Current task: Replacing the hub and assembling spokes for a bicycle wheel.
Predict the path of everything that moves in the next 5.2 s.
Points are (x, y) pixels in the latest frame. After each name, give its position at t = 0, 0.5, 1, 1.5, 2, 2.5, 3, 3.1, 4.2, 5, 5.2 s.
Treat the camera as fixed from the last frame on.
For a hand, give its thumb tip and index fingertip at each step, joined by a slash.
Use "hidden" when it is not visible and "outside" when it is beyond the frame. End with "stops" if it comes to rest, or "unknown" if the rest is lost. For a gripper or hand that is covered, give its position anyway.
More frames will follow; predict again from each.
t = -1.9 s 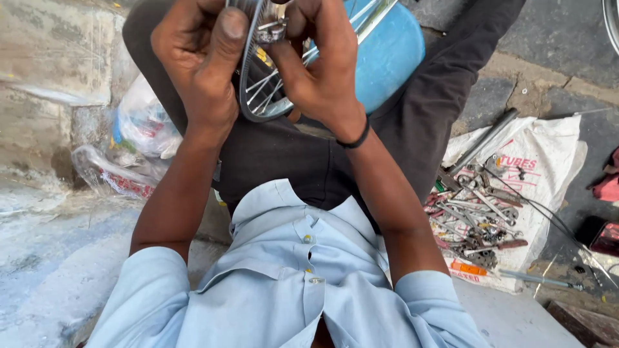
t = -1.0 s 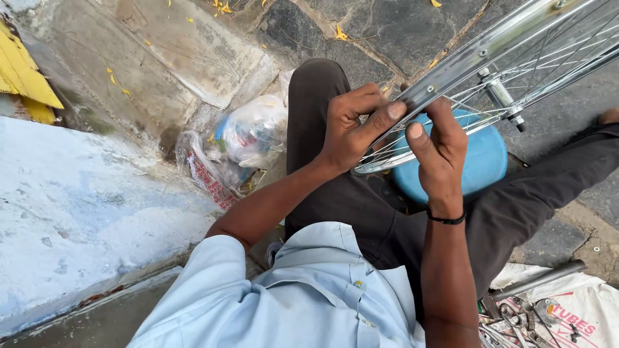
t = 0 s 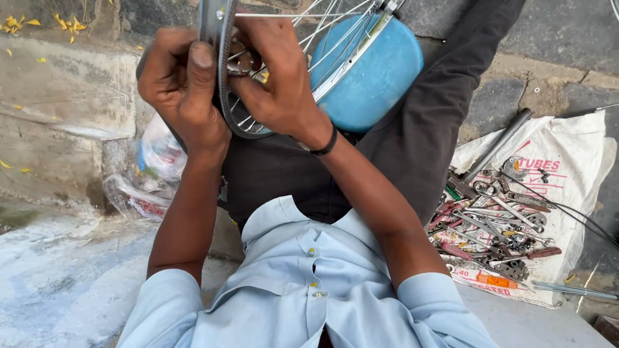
spoked metal bicycle wheel: (305, 34) (287, 37) (274, 43) (270, 59) (274, 43) (268, 56) (290, 57) (282, 52) (286, 59) (287, 54) (281, 48)
round metal spoke wrench: (242, 64) (239, 74) (276, 56) (244, 67) (240, 69) (248, 63) (258, 71) (246, 71) (265, 46) (243, 50) (231, 54)
left hand: (202, 54)/(209, 49) (202, 38)/(207, 37) (220, 75)/(227, 83) (218, 74)/(223, 87) (214, 73)/(219, 83) (207, 66)/(219, 57) (212, 65)/(227, 58) (209, 63)/(223, 59) (214, 50)/(224, 62) (206, 54)/(210, 41) (195, 54)/(198, 48)
right hand: (244, 72)/(239, 30) (239, 90)/(238, 52) (270, 82)/(279, 43) (246, 53)/(244, 58) (245, 48)/(248, 55) (249, 79)/(251, 31) (253, 85)/(251, 59) (253, 80)/(248, 45) (260, 65)/(271, 33) (241, 63)/(246, 46) (240, 75)/(242, 40)

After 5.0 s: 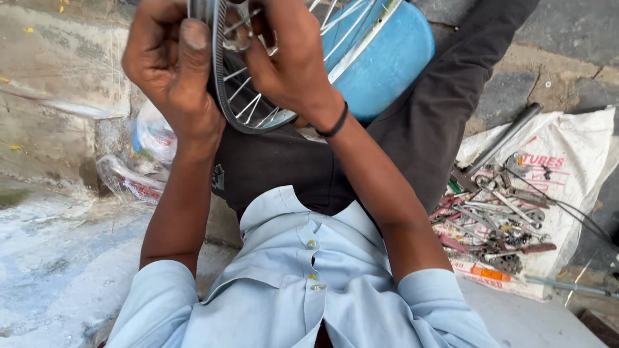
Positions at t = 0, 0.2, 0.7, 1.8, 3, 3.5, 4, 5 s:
spoked metal bicycle wheel: (285, 34) (279, 27) (269, 41) (278, 34) (269, 47) (274, 43) (286, 36) (295, 38)
round metal spoke wrench: (237, 29) (223, 32) (234, 26) (240, 33) (256, 35) (233, 32) (240, 25) (245, 33)
left hand: (195, 32)/(200, 17) (183, 32)/(187, 25) outside/(202, 3) (194, 40)/(207, 36) (194, 49)/(212, 69) (190, 21)/(192, 15) (196, 27)/(205, 12) outside/(224, 29)
right hand: (235, 43)/(241, 24) (233, 56)/(236, 17) (237, 46)/(236, 9) (241, 53)/(243, 3) (251, 55)/(257, 11) (236, 49)/(237, 5) (237, 49)/(247, 14) (251, 65)/(260, 33)

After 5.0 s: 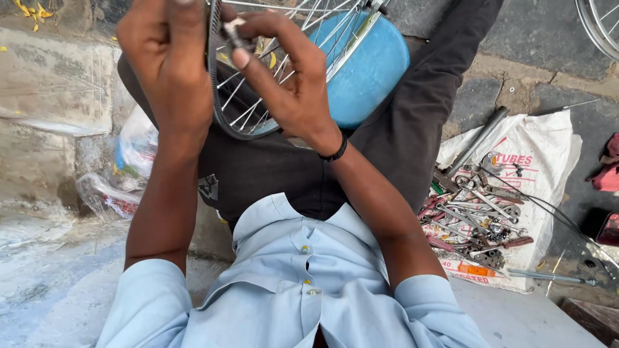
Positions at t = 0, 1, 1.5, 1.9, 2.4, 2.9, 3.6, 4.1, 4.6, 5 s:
spoked metal bicycle wheel: (285, 39) (279, 44) (286, 33) (280, 38) (281, 42) (287, 30) (275, 57) (276, 40) (267, 46) (290, 37)
round metal spoke wrench: (236, 35) (240, 35) (236, 46) (235, 46) (243, 41) (240, 42) (237, 38) (229, 30) (220, 42) (225, 29)
left hand: outside/(215, 31) (206, 38)/(206, 37) (196, 33)/(202, 47) (197, 39)/(206, 50) (207, 41)/(217, 45) (206, 37)/(223, 37) (195, 1)/(199, 42) (184, 41)/(205, 62) (176, 29)/(176, 37) (188, 30)/(188, 18)
right hand: (243, 66)/(251, 35) (245, 56)/(246, 16) (236, 62)/outside (238, 71)/(238, 6) (245, 61)/(254, 25) (239, 62)/(254, 40) (241, 66)/(243, 45) (246, 37)/(243, 5) (240, 43)/(227, 24) (240, 52)/(241, 21)

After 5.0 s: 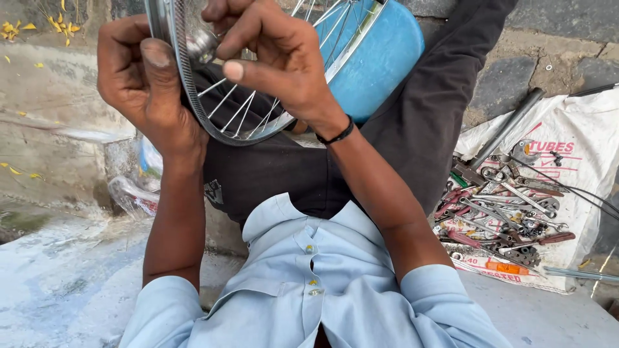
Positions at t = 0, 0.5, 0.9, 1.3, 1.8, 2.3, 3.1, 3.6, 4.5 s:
spoked metal bicycle wheel: (266, 48) (270, 40) (270, 42) (269, 46) (263, 47) (265, 46) (263, 61) (265, 43) (272, 44)
round metal spoke wrench: (201, 45) (200, 38) (202, 32) (212, 39) (231, 17) (222, 57) (208, 62) (219, 59) (219, 41)
left hand: (158, 51)/(164, 38) (152, 39)/(164, 27) (157, 36)/(172, 27) (171, 50)/(186, 40) outside/(199, 32) (174, 67)/(209, 61) (165, 66)/(204, 89) (181, 63)/(209, 76) (176, 40)/(186, 27)
right hand: (218, 67)/(216, 37) (208, 56)/(208, 10) (224, 35)/(226, 0) (220, 57)/(208, 3) (231, 56)/(233, 23) (243, 83)/(227, 41) (210, 25)/(194, 20) (222, 58)/(230, 42) (226, 49)/(239, 24)

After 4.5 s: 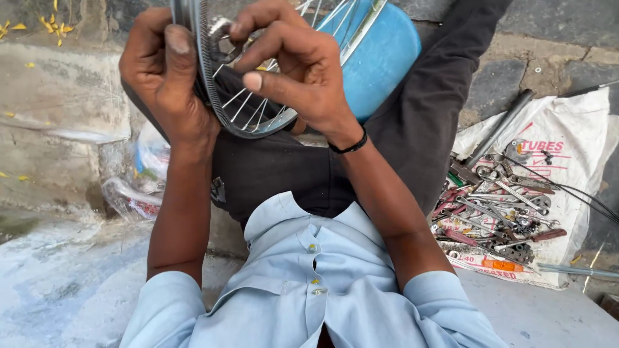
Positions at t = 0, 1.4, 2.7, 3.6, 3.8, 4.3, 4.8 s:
spoked metal bicycle wheel: (276, 43) (254, 66) (265, 53) (274, 38) (250, 55) (256, 55) (266, 55)
round metal spoke wrench: (222, 41) (229, 57) (214, 54) (209, 28) (209, 35) (211, 52) (221, 60)
left hand: (181, 38)/(190, 26) (172, 76)/(202, 76) (174, 52)/(187, 53) (172, 34)/(194, 43) (176, 31)/(195, 54) (178, 51)/(200, 72) (182, 55)/(192, 63)
right hand: (229, 48)/(242, 24) (233, 78)/(252, 43) (220, 77)/(210, 22) (215, 55)/(218, 26) (222, 57)/(232, 32) (223, 64)/(206, 28) (234, 80)/(233, 58)

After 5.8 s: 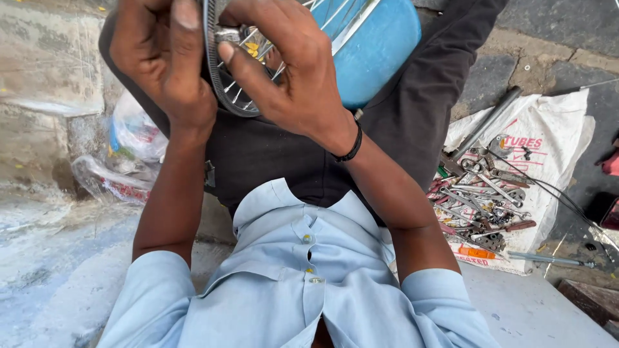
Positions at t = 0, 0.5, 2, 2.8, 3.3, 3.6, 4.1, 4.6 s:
spoked metal bicycle wheel: (276, 34) (268, 33) (271, 30) (255, 32) (262, 33) (272, 31) (281, 33) (283, 36)
round metal spoke wrench: (229, 35) outside (208, 19) outside (212, 29) (225, 27) (236, 18) outside
left hand: (178, 9)/(186, 17) outside/(189, 27) (160, 5)/(177, 18) (170, 20)/(194, 43) (171, 22)/(178, 24) (184, 17)/(192, 21) (194, 13)/(202, 16) outside/(209, 19)
right hand: (230, 61)/(225, 18) (238, 21)/outside (220, 39)/outside (254, 26)/outside (224, 57)/(227, 17) (233, 37)/outside (239, 29)/outside (263, 18)/outside

